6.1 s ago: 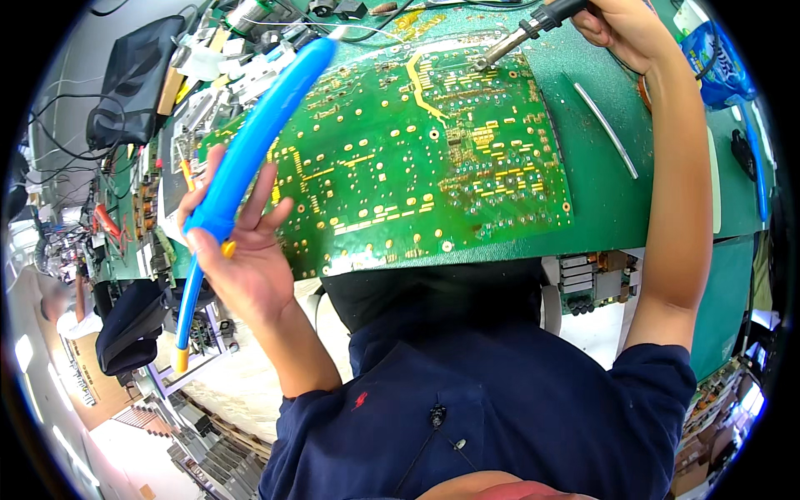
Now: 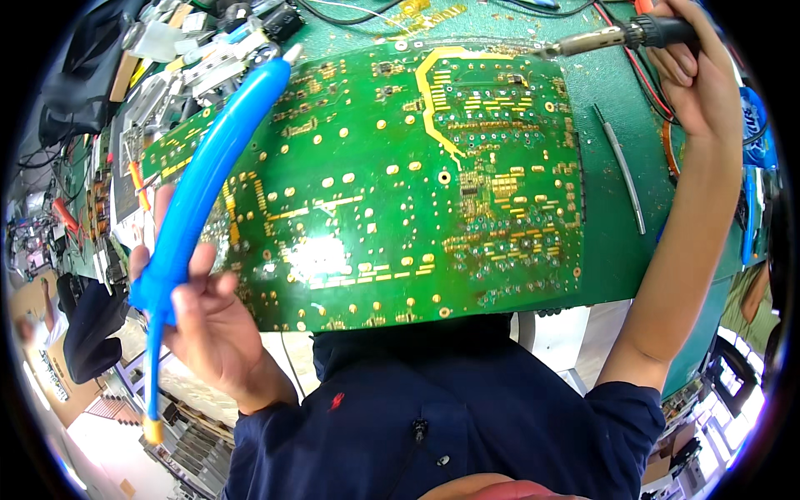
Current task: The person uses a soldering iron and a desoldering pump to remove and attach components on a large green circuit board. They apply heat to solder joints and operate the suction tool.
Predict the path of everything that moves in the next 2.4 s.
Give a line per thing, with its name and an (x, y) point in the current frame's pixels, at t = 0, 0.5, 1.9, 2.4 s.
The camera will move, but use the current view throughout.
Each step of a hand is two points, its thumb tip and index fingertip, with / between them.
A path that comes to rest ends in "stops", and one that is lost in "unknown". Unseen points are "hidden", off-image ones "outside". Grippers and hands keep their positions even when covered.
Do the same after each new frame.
blue desoldering pump: (190, 200) (86, 397) (114, 215) (84, 246)
black-handled soldering iron: (644, 32) hidden hidden (704, 46)
left hand: (170, 300)/(131, 243) (75, 416)/(59, 376) (120, 181)/(102, 186) (172, 95)/(161, 57)

